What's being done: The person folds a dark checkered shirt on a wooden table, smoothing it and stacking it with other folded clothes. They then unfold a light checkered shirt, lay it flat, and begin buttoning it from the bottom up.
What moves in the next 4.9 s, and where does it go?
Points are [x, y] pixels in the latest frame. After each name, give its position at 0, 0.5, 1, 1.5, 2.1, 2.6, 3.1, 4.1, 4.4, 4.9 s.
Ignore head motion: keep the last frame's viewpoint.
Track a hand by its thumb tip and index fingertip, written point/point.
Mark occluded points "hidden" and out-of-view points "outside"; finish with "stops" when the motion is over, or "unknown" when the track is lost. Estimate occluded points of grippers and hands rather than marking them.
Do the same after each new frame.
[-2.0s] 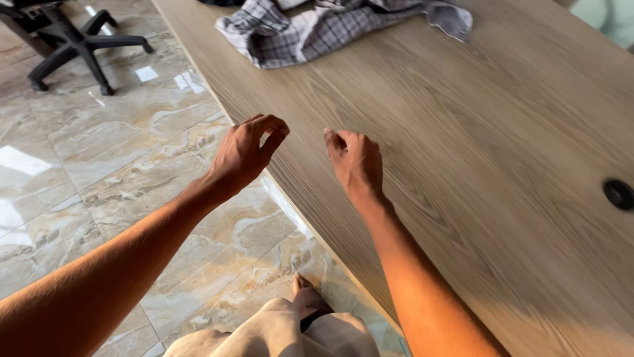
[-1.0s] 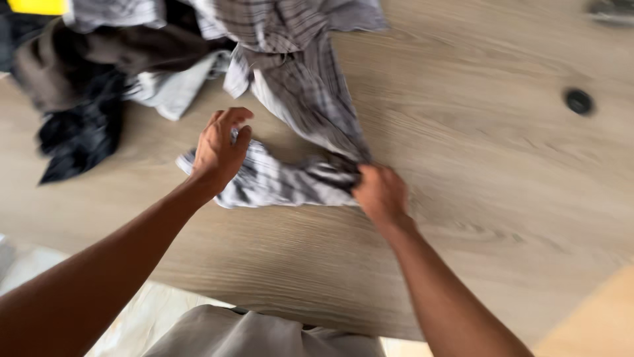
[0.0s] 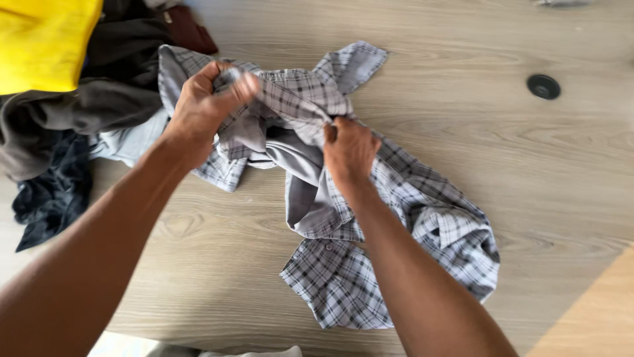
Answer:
light grey checkered shirt: [307, 154] [312, 147] [359, 153] [346, 234] [316, 109] [310, 110] [307, 112] [317, 196] [318, 184] [304, 184]
left hand: [249, 87]/[246, 85] [232, 100]/[240, 99] [344, 165]/[326, 84] [240, 223]/[236, 215] [240, 194]/[219, 176] [134, 132]/[125, 126] [249, 204]/[246, 196] [210, 313]/[218, 286] [181, 219]/[184, 211] [102, 242]/[110, 237]
right hand: [326, 128]/[336, 133] [330, 153]/[332, 160] [407, 77]/[384, 86] [358, 168]/[360, 161] [356, 135]/[357, 144] [419, 160]/[420, 161] [334, 184]/[337, 170] [383, 314]/[394, 296] [410, 239]/[414, 220] [436, 226]/[458, 200]

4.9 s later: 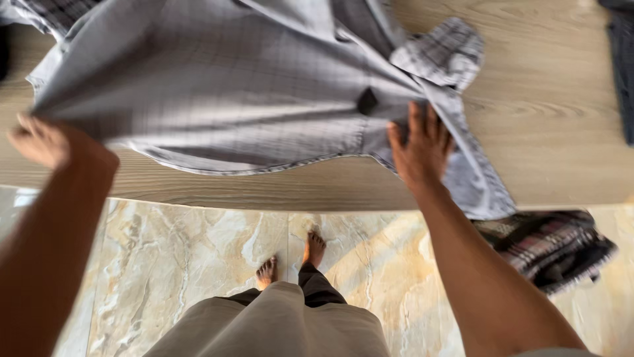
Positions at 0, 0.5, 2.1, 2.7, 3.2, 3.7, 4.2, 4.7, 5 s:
light grey checkered shirt: [253, 69] [269, 74] hidden [324, 58] [303, 60] [315, 56] [313, 66] [308, 59] [294, 57]
left hand: [27, 120]/[38, 120] [174, 111]/[172, 93] unknown
right hand: [388, 126]/[412, 101] [330, 107]/[340, 74] unknown

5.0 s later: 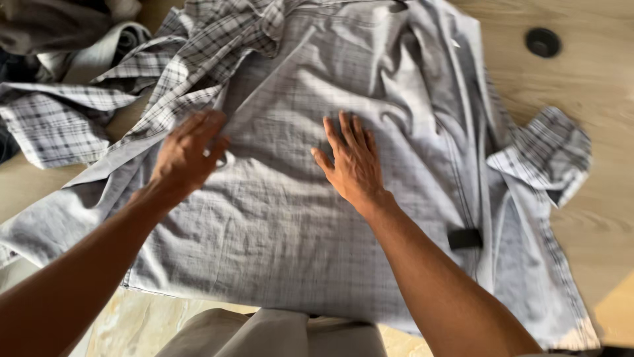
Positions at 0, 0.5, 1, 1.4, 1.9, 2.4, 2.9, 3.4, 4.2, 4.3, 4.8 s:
light grey checkered shirt: [302, 139] [311, 115] [295, 119] [313, 106] [318, 90] [310, 106] [296, 123] [301, 127] [297, 128] [297, 128] [309, 119]
left hand: [222, 138]/[222, 118] [81, 176]/[61, 162] [158, 204]/[146, 203] [231, 270]/[223, 262] [156, 230]/[180, 235] [147, 211]/[161, 216] [122, 213]/[128, 224] [125, 217]/[127, 215] [173, 156]/[170, 136] [188, 158]/[185, 138] [205, 164]/[202, 150]
right hand: [319, 146]/[334, 116] [266, 9]/[268, 17] [260, 13]/[258, 2] outside [280, 108]/[307, 105] [288, 125]/[288, 129] [271, 176]/[271, 177] [278, 206]/[289, 191] [303, 94]/[295, 89] [302, 62]/[289, 57] [283, 9]/[292, 13]

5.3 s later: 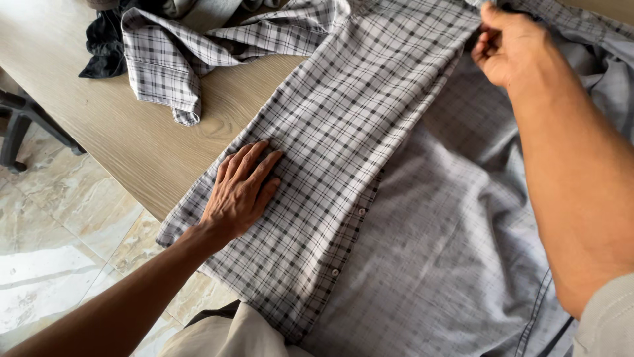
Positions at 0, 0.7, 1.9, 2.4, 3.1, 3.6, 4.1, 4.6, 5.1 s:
light grey checkered shirt: [421, 149] [417, 145] [403, 166] [395, 182] [407, 156] [413, 215] [390, 179] [396, 185] [419, 173]
left hand: [276, 181]/[279, 152] [277, 185]/[279, 150] [270, 204]/[265, 165] [215, 189]/[211, 188] [255, 220]/[255, 194] [424, 253]/[428, 244] [411, 222]/[409, 224] [397, 305]/[391, 269] [378, 296]/[363, 268]
right hand: [487, 5]/[493, 13] [501, 16]/[508, 15] [435, 264]/[482, 244] outside outside [512, 350]/[508, 336] [463, 324]/[458, 306] [460, 179]/[455, 173] [530, 74]/[536, 64]

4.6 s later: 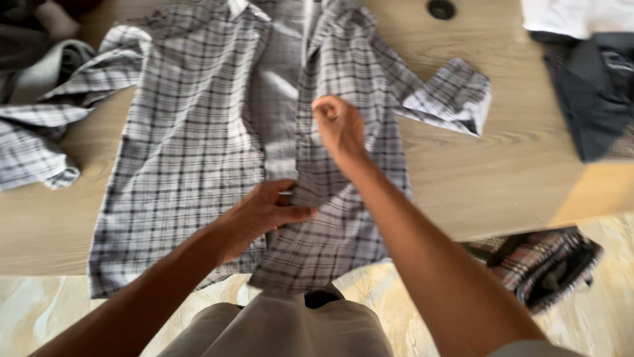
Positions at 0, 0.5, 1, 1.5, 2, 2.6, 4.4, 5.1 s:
light grey checkered shirt: [272, 129] [295, 123] [291, 114] [289, 116] [272, 131] [271, 125] [275, 113] [287, 118]
left hand: [313, 211]/[304, 196] [309, 227]/[292, 219] [311, 222]/[297, 218] [307, 210]/[303, 212] [257, 228]/[266, 221] [114, 207]/[105, 207] [231, 30]/[230, 33] [234, 129]/[235, 125]
right hand: [319, 108]/[316, 106] [336, 23]/[336, 15] [283, 25]/[275, 4] [350, 173]/[359, 142] [395, 195]/[422, 171] [426, 189]/[434, 202] [294, 40]/[304, 9] [323, 145]/[329, 126]

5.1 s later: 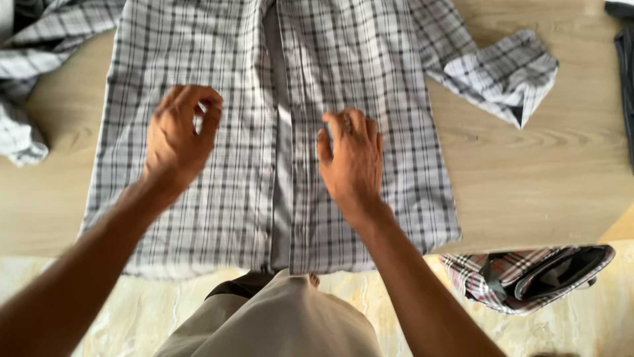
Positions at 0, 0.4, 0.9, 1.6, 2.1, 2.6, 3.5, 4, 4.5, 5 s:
light grey checkered shirt: [277, 99] [285, 135] [281, 146] [284, 137] [262, 116] [274, 123] [272, 112] [266, 113] stops
left hand: [212, 109]/[213, 104] [246, 240]/[251, 220] [273, 233]/[273, 223] [274, 224]/[275, 225] [239, 207]/[243, 203] [271, 218]/[275, 212] [270, 221]/[268, 216] [268, 218]/[267, 217] [266, 212]/[267, 214] [266, 209]/[267, 210]
right hand: [318, 134]/[328, 112] [303, 234]/[318, 203] [296, 237]/[315, 223] [332, 212]/[328, 218] [288, 217]/[292, 212] [284, 218]/[289, 212] [279, 222]/[281, 214] [264, 231]/[274, 228] [265, 234]/[273, 230] [271, 218]/[275, 220]

